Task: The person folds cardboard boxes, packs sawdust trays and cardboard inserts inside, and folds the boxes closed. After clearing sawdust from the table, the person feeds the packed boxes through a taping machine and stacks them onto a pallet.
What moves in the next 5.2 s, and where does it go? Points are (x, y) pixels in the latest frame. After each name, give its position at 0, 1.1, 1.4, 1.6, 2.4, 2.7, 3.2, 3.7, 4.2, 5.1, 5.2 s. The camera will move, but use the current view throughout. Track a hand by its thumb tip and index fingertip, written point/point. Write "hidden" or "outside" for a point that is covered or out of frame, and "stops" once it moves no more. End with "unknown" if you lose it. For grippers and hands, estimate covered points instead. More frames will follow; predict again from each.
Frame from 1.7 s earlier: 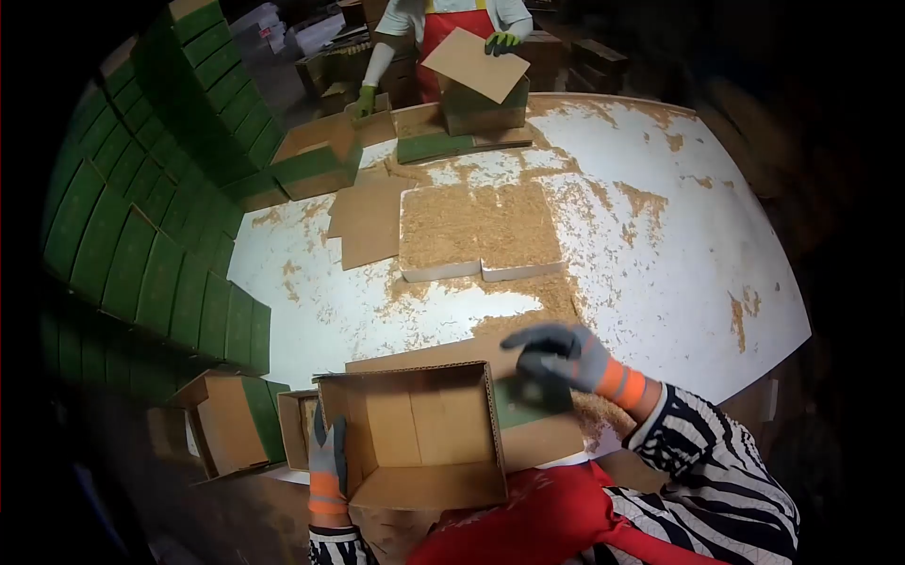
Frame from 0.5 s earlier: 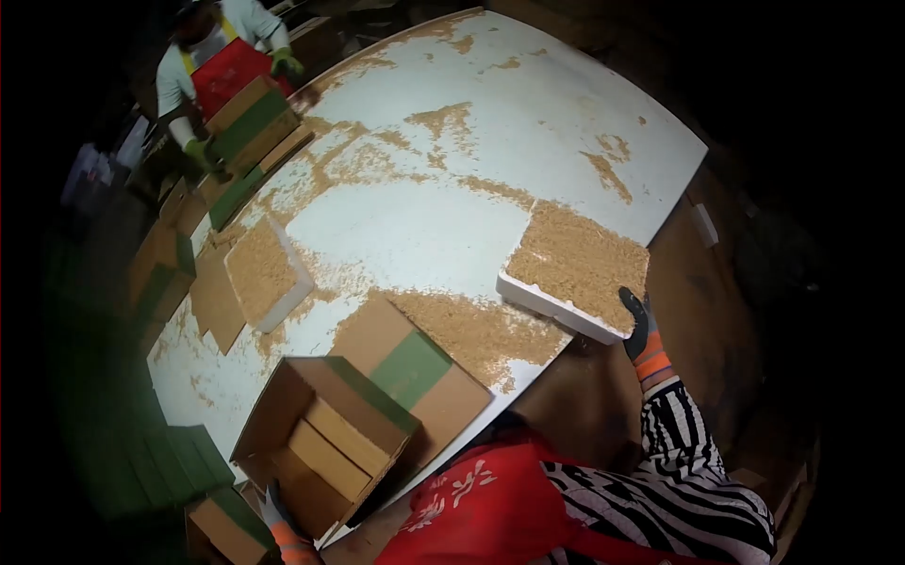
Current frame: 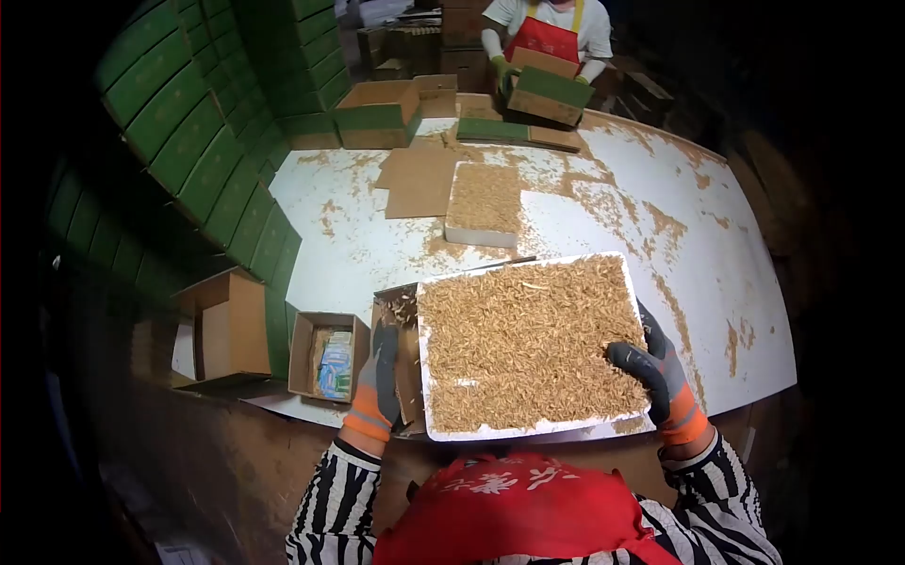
open green and brown cardboard box: (474, 353) (477, 338) (477, 338) (477, 338) (477, 338) (477, 338) (477, 338) (477, 338) (476, 334) (397, 289) (337, 268)
white foam tray of sawdust: (530, 345) (471, 334) (472, 351) (474, 344) (474, 344) (474, 344) (474, 344) (474, 344) hidden hidden hidden
brown cardboard insert sheet: (420, 184) (420, 184) (417, 187) (412, 185) (535, 222) (564, 237) (569, 249) (610, 195) (484, 327) (429, 298) (349, 289)
small printed packet: hidden hidden hidden hidden (340, 351) (341, 356) (339, 355) (465, 302) hidden hidden hidden
left hand: (391, 341)/(404, 324) (367, 247)/(370, 249) (409, 207)/(380, 203) (402, 204)/(386, 207) (341, 354)/(330, 350) (344, 358)/(328, 354) (342, 360)/(333, 361) (424, 328)/(433, 306) (398, 359)/(398, 329) (223, 381)/(214, 355) (175, 393)/(171, 373)
right hand: (621, 350)/(623, 299) (523, 326)/(545, 291) (527, 335)/(544, 322) (500, 295)/(508, 287) (570, 241)/(562, 217) (602, 253)/(595, 242) (607, 267)/(605, 251) (625, 244)/(630, 227) (519, 363)/(493, 347) (468, 291)/(433, 291) (395, 283)/(368, 283)

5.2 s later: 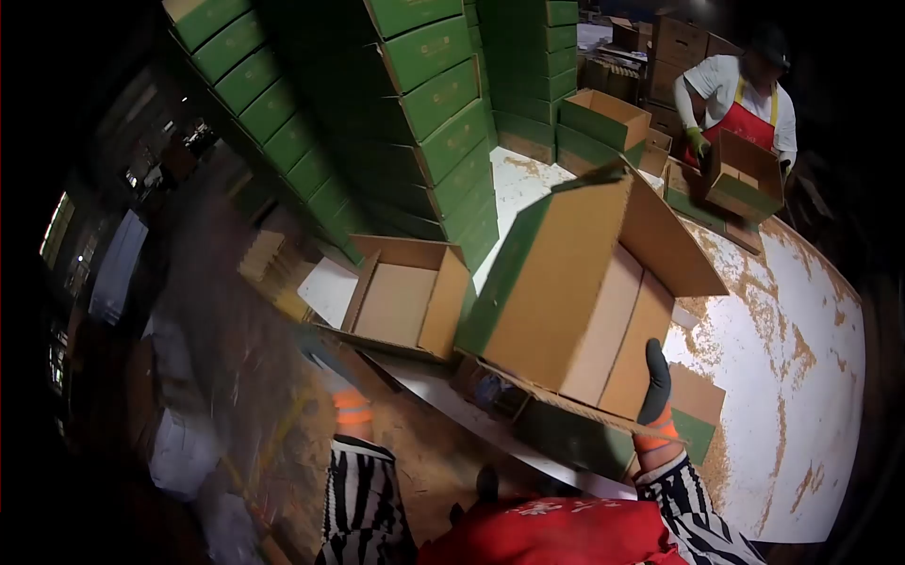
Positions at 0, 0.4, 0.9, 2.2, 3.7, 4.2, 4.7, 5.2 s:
open green and brown cardboard box: (587, 299) (387, 274) (382, 270) (399, 276) stops
brown cardboard insert sheet: (619, 332) (360, 284) (360, 276) (373, 277) (373, 277) (373, 277) hidden hidden
flattened green and brown box: (622, 431) (622, 431) (622, 431) (722, 419) (689, 437) (642, 429) (730, 421) (766, 428)
stack of flattened green and brown boxes: (622, 436) (622, 436) (622, 436) (622, 436) (622, 436) (622, 436) (622, 436) (642, 424)
left hand: (335, 335)/(336, 312) (336, 338)/(336, 329) (349, 353)/(337, 346) (662, 414)/(655, 397) (635, 374)/(643, 364) (573, 449)/(542, 417) (539, 462)/(526, 465) (593, 442)/(601, 439)
right hand: (651, 342)/(617, 328) (438, 288)/(458, 269) (441, 298)/(469, 283) (747, 427)/(784, 372) (759, 400)/(767, 376) (702, 460)/(711, 450) (773, 454)/(780, 437) (733, 498)/(749, 473)

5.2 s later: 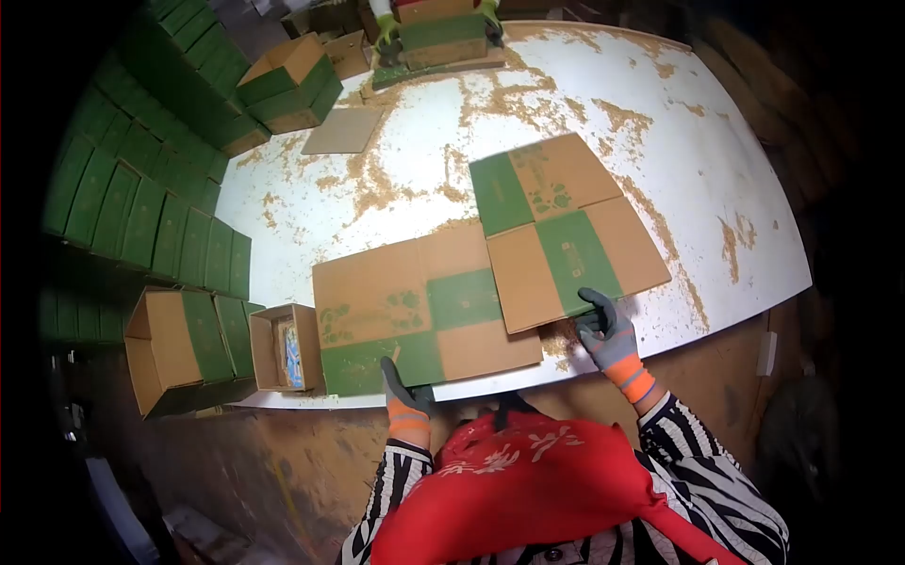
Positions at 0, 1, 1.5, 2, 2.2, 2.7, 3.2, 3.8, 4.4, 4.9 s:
flattened green and brown box: (563, 230) (603, 99) (389, 168) (413, 198) (422, 202) (427, 199) (488, 138) (596, 272) (550, 125) (489, 126)
stack of flattened green and brown boxes: (424, 311) (425, 287) (421, 296) (429, 305) (431, 308) (441, 303) (422, 299) (345, 419) (464, 352) (450, 325)
left hand: (384, 359)/(400, 349) (413, 345)/(414, 339) (409, 338)/(412, 341) (408, 337)/(405, 332) (411, 342)/(409, 332) (417, 337)/(416, 320) (381, 337)/(391, 317) (314, 494)/(341, 454) (428, 402)/(436, 382) (440, 367)/(429, 369)
right hand: (587, 331)/(589, 292) (635, 165)/(634, 150) (448, 162)/(435, 166) (478, 197)/(464, 200) (483, 203)/(472, 201) (491, 196)/(482, 200) (566, 185)/(555, 179) (640, 358)/(641, 355) (586, 235)/(591, 214) (528, 174)/(539, 173)

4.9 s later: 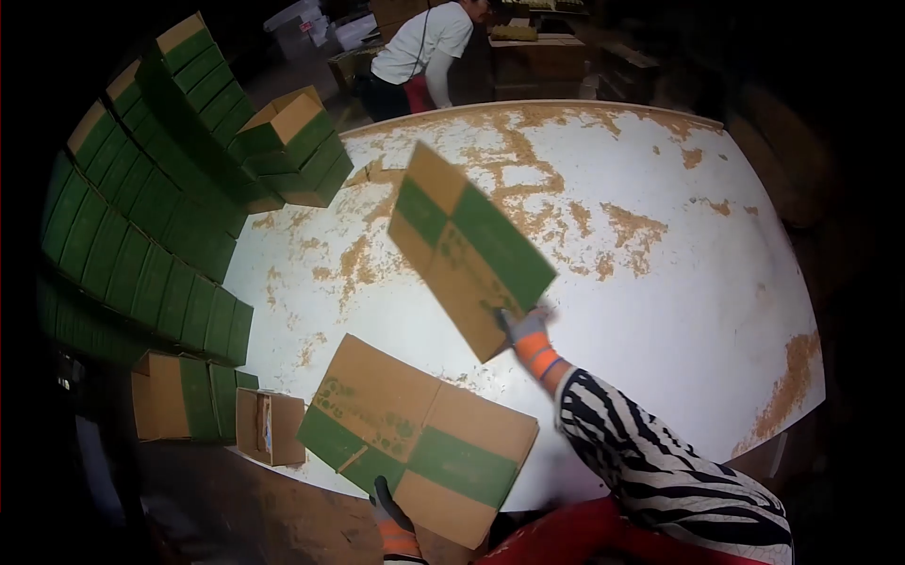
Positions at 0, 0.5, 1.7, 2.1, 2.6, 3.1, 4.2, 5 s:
flattened green and brown box: (467, 250) (486, 173) (393, 169) (511, 133) (423, 164) (583, 134) (690, 432) (791, 320)
left hand: (387, 482)/(383, 478) (419, 381)/(393, 366) (419, 376)/(397, 363) (419, 377)/(398, 364) (422, 372)/(402, 356) (426, 363)/(406, 352) (575, 477)/(573, 456) (729, 390)/(724, 374)
right hand: (501, 311)/(517, 305) (512, 260)/(514, 252) (394, 199)/(409, 203) (497, 165)/(504, 170) (471, 175)/(455, 165) (638, 172)/(630, 152) (726, 479)/(727, 459) (810, 372)/(811, 354)

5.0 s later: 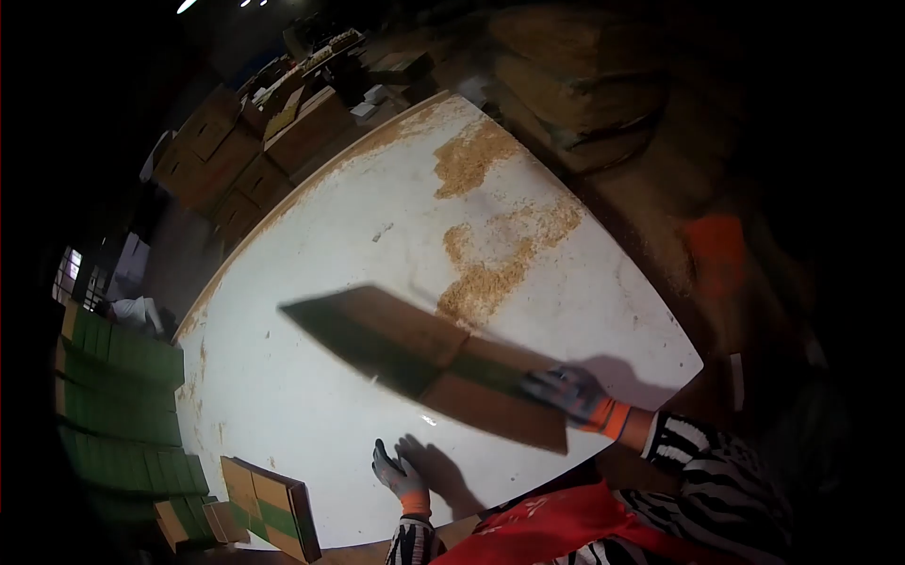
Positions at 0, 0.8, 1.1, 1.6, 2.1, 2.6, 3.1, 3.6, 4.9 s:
flattened green and brown box: (436, 367) (400, 207) (339, 143) (312, 198) (464, 120) (259, 438) (226, 546) (237, 515) outside
stack of flattened green and brown boxes: (269, 508) (269, 508) (269, 508) (269, 508) (269, 508) (269, 508) (269, 508) (266, 505) outside
small brown box of printed packets: (225, 521) (225, 521) (225, 521) (225, 521) (225, 521) (225, 521) (225, 521) (225, 521) (232, 546)
left hand: (399, 457)/(380, 445) (432, 397)/(398, 388) (427, 392)/(397, 384) (409, 381)/(385, 372) (423, 394)/(396, 387) (364, 514)/(347, 511) outside (229, 541)/(240, 544) outside
right hand: (550, 403)/(528, 384) (491, 225)/(472, 210) (419, 197)/(404, 177) (364, 204)/(355, 199) (555, 174)/(551, 159) (379, 406)/(343, 408) (286, 552)/(267, 546) (255, 484)/(262, 455) (225, 537)/(220, 531)

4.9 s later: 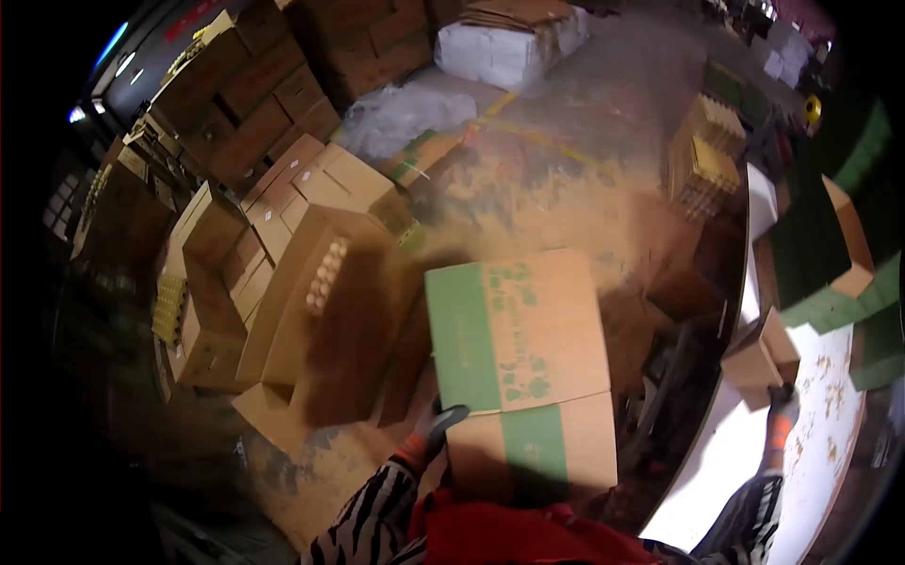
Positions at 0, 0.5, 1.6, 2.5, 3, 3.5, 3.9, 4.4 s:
flattened green and brown box: (520, 374) (418, 178) (341, 134) hidden hidden hidden hidden hidden
stack of flattened green and brown boxes: (520, 380) (424, 189) (341, 135) hidden hidden hidden hidden hidden
small brown box of printed packets: (761, 359) (651, 262) (333, 137) hidden hidden hidden hidden hidden
left hand: (461, 406)/(462, 389) (392, 220)/(400, 220) (363, 220)/(372, 214) (573, 50)/(572, 55) (691, 37)/(691, 41) (736, 68)/(735, 71) (783, 105)/(781, 111) (784, 103)/(782, 108)
right hand: (773, 388)/(782, 388) (674, 291)/(684, 288) (357, 137)/(350, 134) (620, 64)/(624, 71) (715, 72)/(725, 79) (779, 102)/(787, 102) (781, 99)/(789, 102) (790, 115)/(789, 118)

